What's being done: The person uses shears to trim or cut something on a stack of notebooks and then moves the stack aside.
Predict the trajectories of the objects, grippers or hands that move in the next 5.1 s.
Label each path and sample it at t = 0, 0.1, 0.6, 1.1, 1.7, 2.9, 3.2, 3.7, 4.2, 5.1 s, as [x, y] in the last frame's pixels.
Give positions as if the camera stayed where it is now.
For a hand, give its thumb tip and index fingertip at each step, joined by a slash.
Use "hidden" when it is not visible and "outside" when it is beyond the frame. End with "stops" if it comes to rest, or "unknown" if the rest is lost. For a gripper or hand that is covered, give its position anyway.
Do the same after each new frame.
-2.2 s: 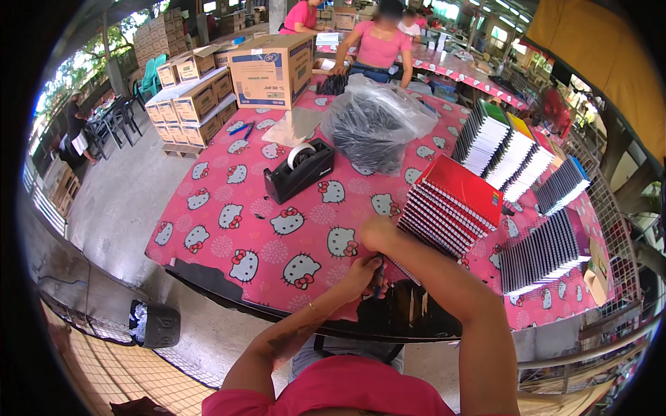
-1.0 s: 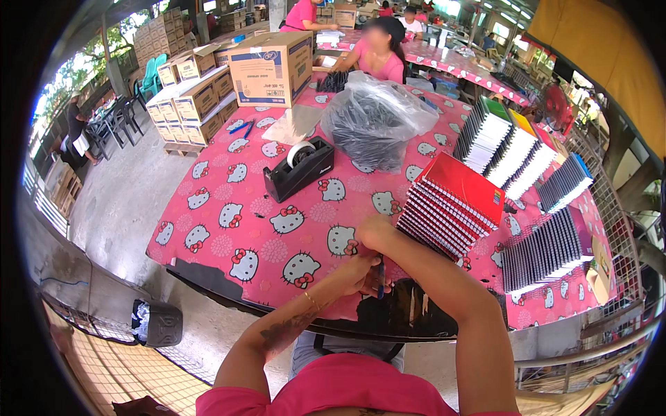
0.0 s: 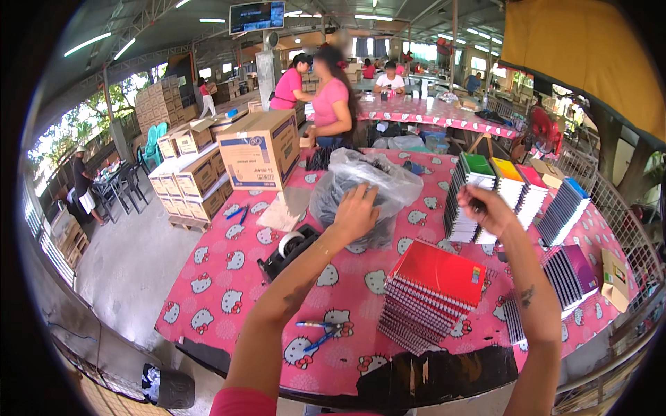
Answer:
blue-handled cutting pliers: [325, 331] [325, 331] [325, 331] [325, 331] [382, 311] [383, 311] [374, 307] [374, 311] [375, 306] [377, 319]
clump of black wire offcuts: [477, 205] [465, 214] [434, 205] hidden hidden hidden hidden hidden hidden hidden
left hand: [377, 212]/[375, 187] [382, 194]/[380, 171] [362, 237]/[363, 223] [341, 303]/[341, 283] [364, 313]/[378, 303] [365, 309]/[381, 304] [370, 313]/[376, 300] [362, 312]/[375, 303] [367, 313]/[381, 306] [368, 321]/[374, 313]
right hand: [472, 187]/[464, 190] [461, 199]/[454, 200] [431, 188]/[423, 192] [449, 179]/[432, 179] [410, 293]/[388, 261] [412, 295]/[396, 271] [414, 301]/[395, 272] [418, 298]/[394, 269] [405, 296]/[393, 281] [405, 297]/[393, 281]

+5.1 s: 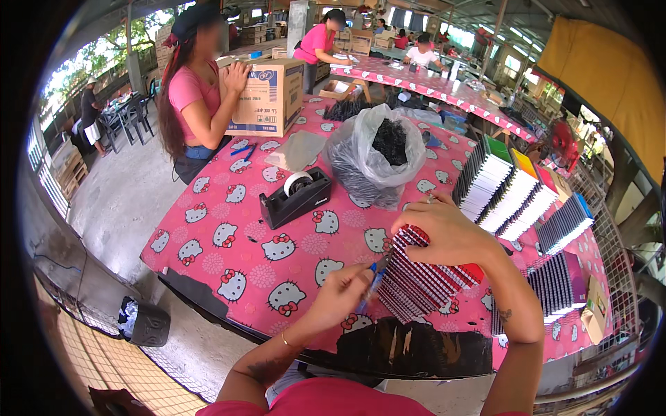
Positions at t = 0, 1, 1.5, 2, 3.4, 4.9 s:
blue-handled cutting pliers: [376, 275] [375, 279] [370, 273] [374, 280] [364, 290] [368, 294]
left hand: [367, 274]/[374, 267] [360, 275]/[373, 277] [365, 282]/[367, 267] [360, 277]/[373, 276] [359, 286]/[366, 281] [357, 286]/[367, 291]
right hand: [412, 255]/[402, 236] [410, 255]/[399, 235] [405, 271]/[401, 217] [412, 270]/[403, 220] [413, 268]/[403, 221] [417, 266]/[405, 221]

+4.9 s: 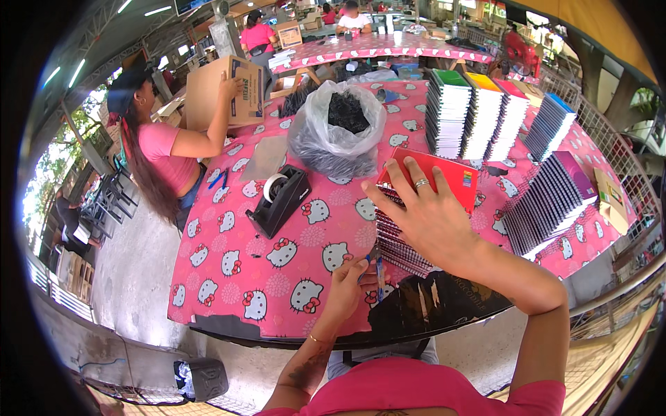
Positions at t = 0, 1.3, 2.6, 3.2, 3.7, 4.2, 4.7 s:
blue-handled cutting pliers: [376, 263] [374, 266] [372, 271] [372, 274] stops
left hand: [362, 260]/[375, 260] [363, 261]/[375, 264] [366, 264]/[369, 265] [363, 265]/[372, 273] stops

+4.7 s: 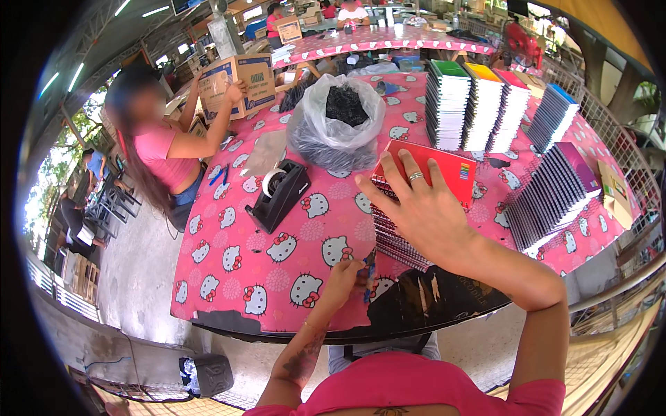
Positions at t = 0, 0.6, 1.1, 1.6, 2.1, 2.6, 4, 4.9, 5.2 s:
blue-handled cutting pliers: [369, 270] [368, 260] [369, 271] [370, 273] [367, 269] [373, 271] hidden [327, 247] [327, 247]
stack of red spiral notebooks: [420, 203] [420, 203] [420, 203] [420, 203] [420, 203] [420, 203] [420, 203] [435, 199] [432, 196]
left hand: [361, 262]/[370, 270] [364, 262]/[364, 265] [361, 261]/[369, 268] [362, 261]/[368, 267] [355, 261]/[362, 266] [361, 263]/[370, 269] [372, 266]/[366, 264] [386, 223]/[400, 230] [388, 196]/[397, 199]
right hand: [399, 209]/[369, 175] [398, 209]/[368, 174] [400, 211]/[370, 173] [399, 210]/[369, 173] [440, 267]/[497, 219] [419, 273]/[451, 239] [441, 271]/[459, 240] [451, 252]/[440, 249] [436, 266]/[426, 259]

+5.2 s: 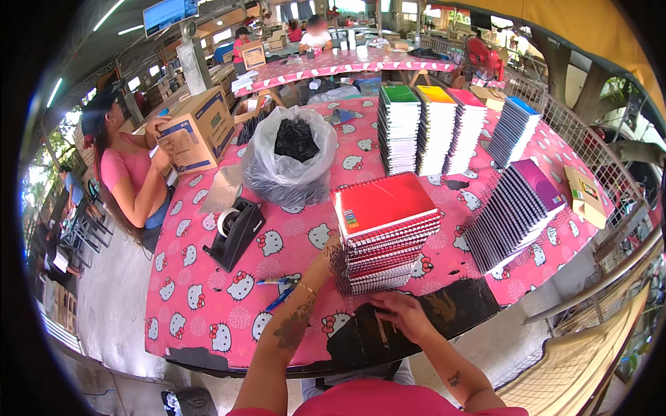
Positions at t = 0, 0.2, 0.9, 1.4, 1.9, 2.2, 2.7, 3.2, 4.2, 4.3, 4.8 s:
blue-handled cutting pliers: [283, 288] [283, 288] [283, 288] [283, 288] [276, 280] [289, 267] [315, 266] [335, 252] [344, 258] stops
stack of red spiral notebooks: [384, 231] [386, 232] [376, 241] [370, 243] stops
left hand: [343, 230]/[354, 231] [338, 254]/[351, 250] [329, 217]/[331, 190] [296, 278]/[282, 255] [283, 288]/[277, 273] [289, 274]/[293, 262] [313, 262]/[334, 256] [335, 242]/[350, 240] [345, 254]/[356, 250] stops
right hand: [395, 298]/[385, 291] [428, 267]/[418, 263] [433, 242]/[445, 201] [430, 247]/[442, 186] [339, 340]/[334, 319] [339, 322]/[342, 292] [341, 290]/[336, 279] [319, 205]/[317, 202] [321, 209]/[318, 202] [317, 210]/[313, 204] [322, 217]/[317, 208]

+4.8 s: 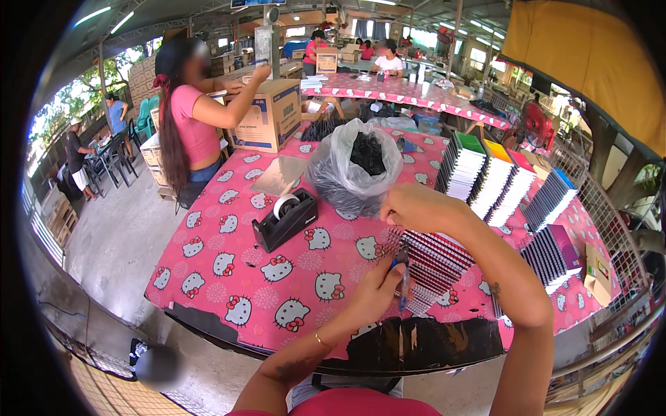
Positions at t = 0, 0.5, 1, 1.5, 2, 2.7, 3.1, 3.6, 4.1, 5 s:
blue-handled cutting pliers: [402, 268] [398, 266] [395, 266] [393, 268] [393, 273] [394, 287] [391, 280] [393, 287] [392, 289] [388, 292]
left hand: [401, 264]/[407, 267] [399, 264]/[406, 266] [399, 263]/[406, 265] [396, 264]/[403, 265] [396, 267]/[401, 269] [395, 282]/[401, 283] [395, 276]/[398, 280] [392, 281]/[396, 281] [391, 284]/[398, 285] [387, 289]/[393, 293]
right hand: [392, 226]/[388, 217] [393, 224]/[387, 221] [394, 230]/[389, 228] [391, 241]/[397, 229] [390, 246]/[395, 231] [389, 244]/[384, 238] [385, 252]/[385, 244] [387, 255]/[381, 246] [382, 253]/[378, 248] [380, 258]/[377, 253]

